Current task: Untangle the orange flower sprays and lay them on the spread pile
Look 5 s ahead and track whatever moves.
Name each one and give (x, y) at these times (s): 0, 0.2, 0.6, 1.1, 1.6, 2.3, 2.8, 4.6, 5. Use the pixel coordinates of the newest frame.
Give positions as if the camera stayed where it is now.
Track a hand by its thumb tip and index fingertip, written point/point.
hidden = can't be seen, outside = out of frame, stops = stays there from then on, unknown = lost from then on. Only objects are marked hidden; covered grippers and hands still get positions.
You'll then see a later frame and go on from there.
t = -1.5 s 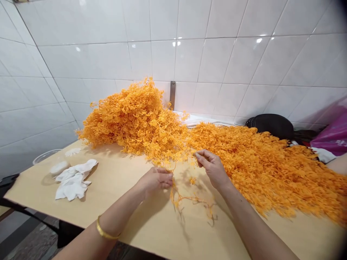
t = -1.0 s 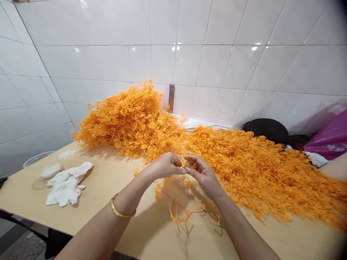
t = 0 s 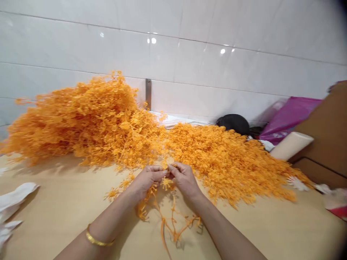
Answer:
sparse orange flower spray: (165, 209) (165, 208) (167, 209) (168, 213) (167, 211) (167, 209) (166, 211) (164, 201) (156, 203)
left hand: (170, 172)/(167, 176) (170, 172)/(168, 175) (174, 177)/(173, 182) (166, 167)/(165, 171) (166, 168)/(162, 170) (160, 164)/(159, 164) (162, 165)/(163, 169) (160, 166)/(160, 165) (154, 173)/(155, 172)
right hand: (167, 166)/(167, 174) (182, 156)/(180, 163) (167, 169)/(166, 173) (185, 156)/(187, 159) (161, 172)/(161, 165) (177, 161)/(175, 158) (165, 172)/(165, 178) (202, 150)/(198, 156) (164, 186)/(167, 183)

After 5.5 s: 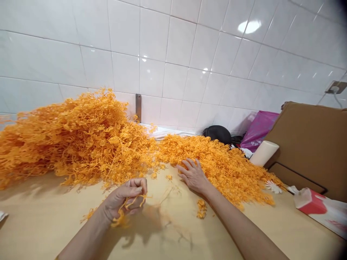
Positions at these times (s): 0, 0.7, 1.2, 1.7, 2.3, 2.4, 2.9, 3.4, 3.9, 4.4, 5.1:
sparse orange flower spray: (149, 209) (148, 214) (141, 227) (146, 217) (158, 204) (160, 204) (149, 213) (149, 225) (146, 230) (147, 230) (153, 229)
left hand: (140, 189)/(142, 192) (136, 182)/(139, 182) (138, 176)/(143, 180) (139, 167)/(148, 175) (146, 174)/(140, 182) (150, 177)/(142, 188) (153, 179)/(152, 183) (154, 182)/(150, 182) (159, 191)/(147, 190) (159, 196)/(148, 193) (162, 204)/(159, 204)
right hand: (181, 175)/(177, 167) (186, 172)/(183, 162) (180, 184)/(178, 174) (142, 194)/(146, 198) (156, 179)/(157, 182) (158, 178)/(159, 182) (152, 193)/(146, 194) (170, 169)/(165, 173) (158, 186)/(162, 185) (179, 164)/(184, 170) (168, 172)/(168, 180)

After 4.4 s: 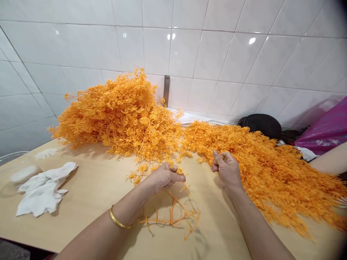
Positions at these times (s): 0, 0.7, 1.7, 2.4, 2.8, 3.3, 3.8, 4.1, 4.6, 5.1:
sparse orange flower spray: (173, 206) (179, 207) (182, 209) (169, 218) (179, 229) (160, 235) (158, 249) (157, 256) (162, 236) (168, 231)
left hand: (187, 179)/(175, 174) (189, 188)/(186, 187) (191, 191)/(189, 190) (188, 201)/(181, 203) (196, 206)/(194, 196) (136, 205)/(129, 221) (146, 210)/(147, 216) (157, 200)/(161, 207) (164, 187)/(166, 190) (177, 181)/(176, 183)
right hand: (210, 152)/(215, 159) (196, 158)/(196, 166) (191, 160)/(196, 171) (252, 168)/(253, 164) (203, 212)/(200, 200) (190, 208)/(188, 197) (162, 216)/(154, 204) (161, 258)/(142, 242) outside/(155, 256) (176, 183)/(170, 177)

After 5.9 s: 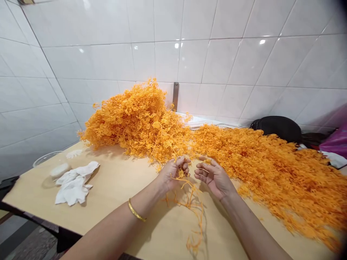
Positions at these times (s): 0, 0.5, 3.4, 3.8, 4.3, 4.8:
sparse orange flower spray: (190, 201) (192, 199) (190, 216) (189, 210) (185, 208) (186, 209)
left hand: (185, 157)/(189, 163) (188, 161)/(190, 159) (196, 170)/(195, 174) (192, 167)/(192, 168) (190, 164)/(189, 168) (191, 169)/(189, 167)
right hand: (202, 165)/(203, 159) (180, 177)/(183, 178) unknown

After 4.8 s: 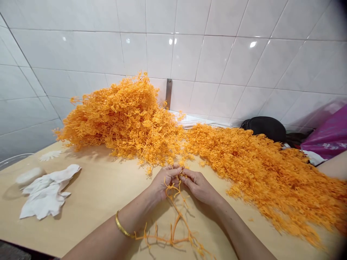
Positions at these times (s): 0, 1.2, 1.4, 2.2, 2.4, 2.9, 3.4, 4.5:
sparse orange flower spray: (177, 215) (182, 218) (183, 216) (187, 226) (182, 223) (181, 223) (184, 227) (176, 209)
left hand: (184, 171)/(181, 169) (185, 169)/(182, 172) (183, 169)/(179, 171) (192, 175)/(189, 182) (192, 175)/(189, 181) (191, 175)/(186, 182) (194, 185)/(193, 190) (194, 177)/(191, 191)
right hand: (181, 177)/(178, 183) (198, 162)/(197, 161) (188, 167)/(189, 169) unknown

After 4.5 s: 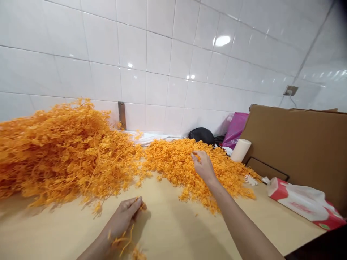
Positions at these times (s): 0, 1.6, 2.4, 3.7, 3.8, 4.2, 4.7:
full orange flower spray: hidden hidden (107, 160) (147, 179) (160, 198) (180, 187) (139, 233)
left hand: (146, 195)/(146, 209) (112, 155)/(120, 153) (102, 158)/(99, 153) (96, 150)/(94, 129) (97, 149)/(96, 129) (91, 147)/(88, 144) (128, 222)/(115, 233)
right hand: (191, 155)/(190, 154) (145, 214)/(150, 228) (109, 143)/(113, 148) (159, 171)/(165, 179) (173, 180)/(178, 185) (197, 177)/(201, 182) outside

